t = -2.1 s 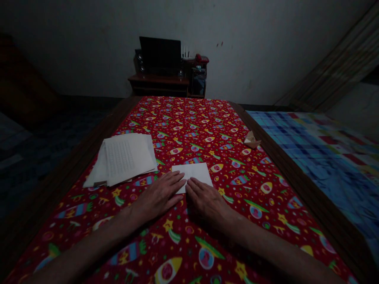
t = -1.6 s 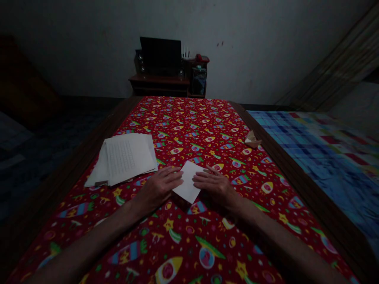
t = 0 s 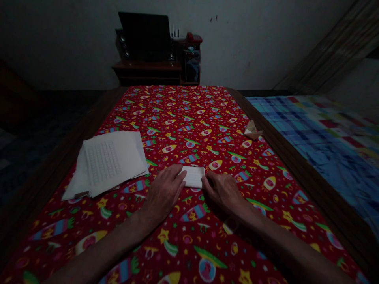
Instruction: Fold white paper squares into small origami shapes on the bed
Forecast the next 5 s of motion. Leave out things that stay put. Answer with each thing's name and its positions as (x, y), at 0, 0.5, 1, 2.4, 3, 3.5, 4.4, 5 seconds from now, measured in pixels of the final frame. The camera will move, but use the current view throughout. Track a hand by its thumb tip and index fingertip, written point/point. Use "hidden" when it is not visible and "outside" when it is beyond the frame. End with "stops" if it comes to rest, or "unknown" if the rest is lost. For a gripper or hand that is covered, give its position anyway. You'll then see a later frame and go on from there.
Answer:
folded white paper sheet: (192, 177) (190, 175) (191, 174) (190, 176) (189, 177) (187, 178) (185, 178) (185, 173)
left hand: (184, 183)/(188, 173) (194, 199)/(199, 183) (193, 200)/(199, 184) (198, 207)/(201, 188) (172, 199)/(178, 187) (174, 188)/(172, 163) (176, 189)/(180, 186) (178, 190)/(174, 195)
right hand: (205, 178)/(208, 185) (205, 178)/(208, 185) (199, 206)/(194, 188) (205, 201)/(200, 191) (204, 182)/(208, 174) (203, 186)/(201, 186) (197, 189)/(196, 189) (195, 186)/(195, 189)

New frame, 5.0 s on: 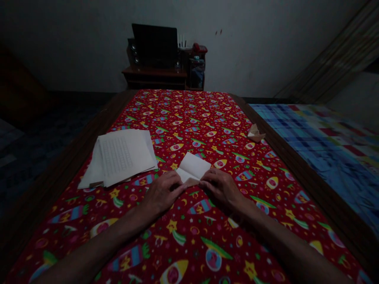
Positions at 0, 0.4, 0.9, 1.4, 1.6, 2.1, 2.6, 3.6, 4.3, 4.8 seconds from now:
left hand: (186, 185)/(181, 190) (185, 181)/(180, 187) (185, 182)/(180, 187) (185, 182)/(181, 185) (185, 182)/(185, 180) (189, 196)/(198, 186) (187, 195)/(197, 186) (185, 195)/(198, 185) stops
right hand: (202, 183)/(201, 185) (202, 183)/(202, 185) (201, 181)/(204, 184) (201, 181)/(204, 183) (201, 181)/(204, 183) (201, 179)/(204, 183) (206, 175)/(206, 181) (205, 184)/(204, 186) stops

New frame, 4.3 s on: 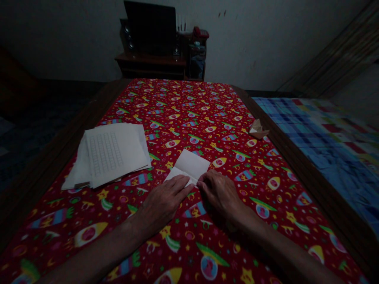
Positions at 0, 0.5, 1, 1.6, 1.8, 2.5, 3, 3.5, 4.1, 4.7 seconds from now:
left hand: (181, 195)/(194, 186) (178, 193)/(194, 184) (183, 176)/(181, 176) (183, 176)/(180, 181) (183, 177)/(180, 182) (182, 177)/(180, 183) (182, 178)/(185, 174) (178, 199)/(194, 181) (175, 205)/(183, 189) (172, 199)/(183, 188)
right hand: (201, 183)/(202, 185) (202, 183)/(202, 185) (201, 182)/(202, 184) (201, 179)/(202, 180) (201, 179)/(202, 180) (200, 189)/(196, 183) (201, 189)/(197, 184) (199, 188)/(196, 184) (201, 184)/(199, 182) (206, 168)/(204, 157)

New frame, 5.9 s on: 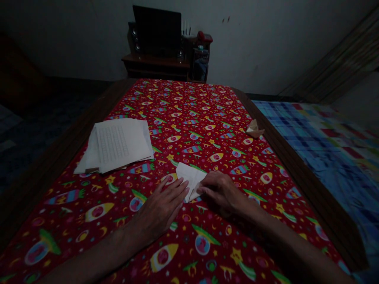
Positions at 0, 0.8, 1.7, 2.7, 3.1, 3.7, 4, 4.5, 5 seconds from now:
left hand: (180, 202)/(192, 192) (180, 204)/(196, 195) (186, 211)/(195, 199) (180, 214)/(191, 204) (190, 186)/(188, 186) (185, 179)/(188, 166) (185, 178)/(188, 168) (186, 178)/(192, 168) (191, 177)/(189, 175)
right hand: (199, 189)/(199, 191) (200, 186)/(202, 187) (203, 199)/(195, 190) (211, 212)/(204, 197) (202, 187)/(207, 185) (206, 185)/(212, 181) (208, 183)/(211, 181) (206, 184)/(206, 180) (203, 184)/(204, 184)

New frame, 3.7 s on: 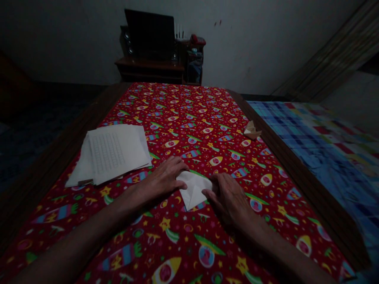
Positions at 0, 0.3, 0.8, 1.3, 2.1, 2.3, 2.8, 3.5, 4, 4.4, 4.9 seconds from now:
folded white paper sheet: (194, 188) (194, 188) (193, 190) (194, 193) (195, 189) (196, 187) (195, 188) (193, 188) (194, 188) (195, 189) (192, 176)
left hand: (185, 185)/(188, 172) (185, 185)/(187, 174) (186, 184)/(191, 174) (191, 183)/(189, 181) (175, 188)/(185, 183) (183, 206)/(198, 196) (180, 206)/(192, 189) (172, 196)/(180, 182) (186, 183)/(187, 170) (183, 182)/(180, 180) (178, 179)/(180, 180)
right hand: (206, 191)/(212, 186) (209, 189)/(212, 187) (206, 190)/(206, 186) (204, 190)/(205, 190) (211, 205)/(203, 200) (210, 205)/(203, 200) (209, 207)/(206, 203) (209, 224)/(202, 198) (209, 194)/(211, 192) (208, 196)/(213, 187) (210, 183)/(205, 183)

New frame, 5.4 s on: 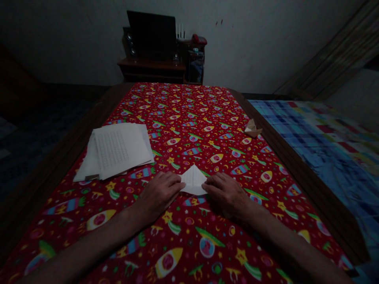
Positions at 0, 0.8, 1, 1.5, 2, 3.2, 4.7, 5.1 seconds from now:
folded white paper sheet: (194, 181) (193, 177) (193, 177) (193, 175) (194, 176) (188, 176) (189, 166) (192, 178)
left hand: (180, 190)/(185, 188) (179, 176)/(175, 181) (179, 176)/(174, 181) (187, 197)/(201, 187) (196, 207)/(202, 187) (170, 190)/(177, 182) unknown
right hand: (208, 194)/(203, 190) (208, 181)/(213, 188) (208, 181)/(213, 187) (208, 181)/(213, 188) (214, 178)/(219, 185) (202, 190)/(197, 184) (201, 176)/(199, 172) (205, 175)/(201, 172)

